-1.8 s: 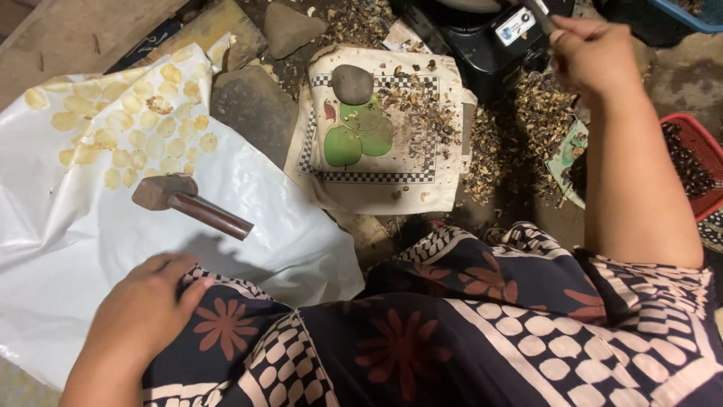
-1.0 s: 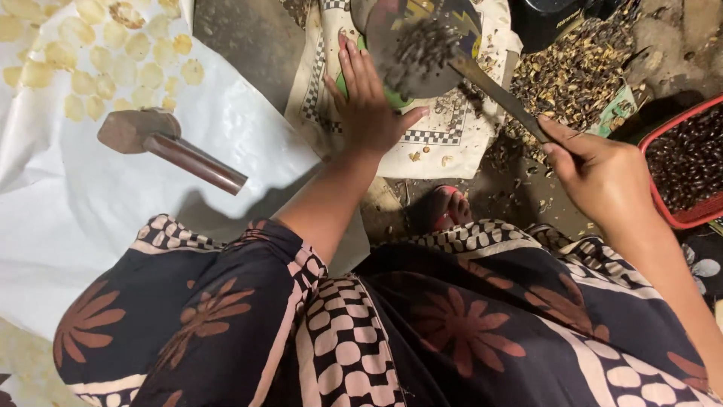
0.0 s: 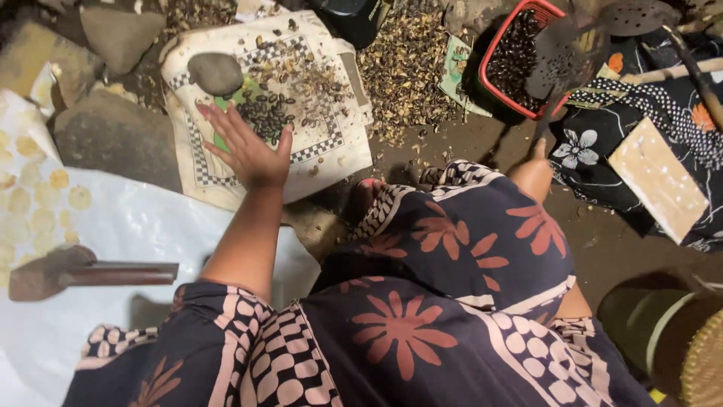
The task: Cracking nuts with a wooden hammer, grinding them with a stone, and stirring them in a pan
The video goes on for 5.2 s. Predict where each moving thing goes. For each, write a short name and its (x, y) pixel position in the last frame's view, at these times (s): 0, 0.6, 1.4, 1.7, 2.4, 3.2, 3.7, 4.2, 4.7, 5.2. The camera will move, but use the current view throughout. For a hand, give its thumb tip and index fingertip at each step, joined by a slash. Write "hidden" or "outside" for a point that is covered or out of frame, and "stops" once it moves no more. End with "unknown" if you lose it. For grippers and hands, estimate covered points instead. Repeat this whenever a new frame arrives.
slotted metal spatula with wooden handle: (556, 99) (542, 112) (553, 97) (501, 14) outside outside outside stops
round grey stone: (215, 74) (215, 74) (215, 74) (215, 74) (215, 74) (215, 74) (208, 75) (333, 77) (324, 97) (326, 93)
scoop of dark glossy nuts: hidden (527, 65) (540, 46) outside outside outside hidden hidden hidden hidden
left hand: (292, 127)/(229, 106) (291, 130)/(235, 106) (291, 133)/(237, 109) (293, 134)/(234, 109) (288, 126)/(235, 106) (285, 128)/(231, 107) (249, 134)/(215, 114) (304, 117)/(300, 111) (274, 105)/(279, 98) (291, 100)/(285, 91)
right hand: (526, 159)/(541, 137) (526, 157)/(531, 148) (546, 164)/(551, 149) (529, 103)/(528, 78) outside outside (224, 98)/(177, 73) (314, 89)/(317, 68) (307, 102)/(307, 81) (312, 102)/(304, 82)

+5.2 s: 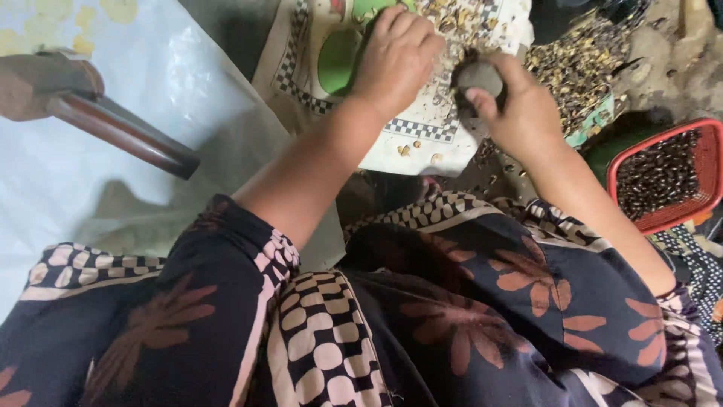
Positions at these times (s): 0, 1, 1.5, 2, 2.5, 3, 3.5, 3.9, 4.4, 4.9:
round grey stone: (479, 81) (480, 71) (463, 44) (454, 39) (443, 47) (431, 47) (450, 48) (444, 20) (444, 51) (448, 27)
left hand: (437, 61)/(440, 48) (417, 27)/(425, 9) (412, 27)/(413, 15) (420, 50)/(424, 14) (405, 23)/(424, 14) (408, 36)/(411, 13) (426, 43)/(421, 27) (399, 35)/(404, 12) (414, 34)/(408, 21) (397, 34)/(397, 20)
right hand: (471, 91)/(481, 62) (475, 78)/(497, 50) (460, 50)/(475, 17) (449, 51)/(467, 15) (444, 56)/(459, 36) (434, 47)/(443, 18) (445, 56)/(453, 25) (437, 31)/outside (444, 70)/(452, 41) (441, 42)/(464, 2)

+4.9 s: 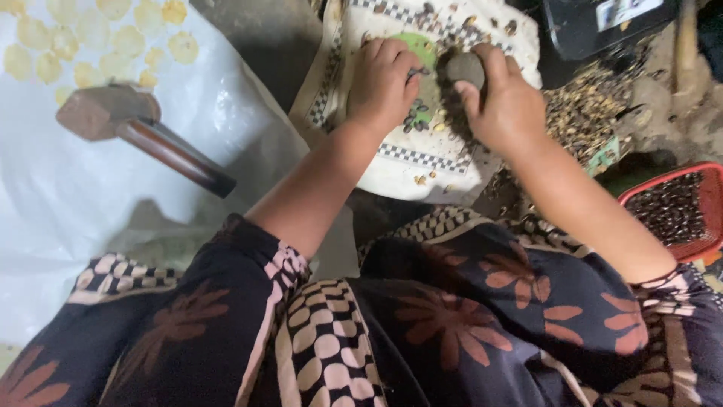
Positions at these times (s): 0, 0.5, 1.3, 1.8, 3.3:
round grey stone: (464, 72) (475, 73) (442, 61) (456, 70) (452, 71)
left hand: (419, 76)/(419, 65) (433, 76)/(431, 67) (409, 75)/(410, 60) (432, 77)/(428, 65) (421, 73)/(417, 56)
right hand: (457, 85)/(478, 53) (466, 81)/(485, 59) (438, 73)/(454, 42) (453, 88)/(467, 61) (447, 83)/(462, 58)

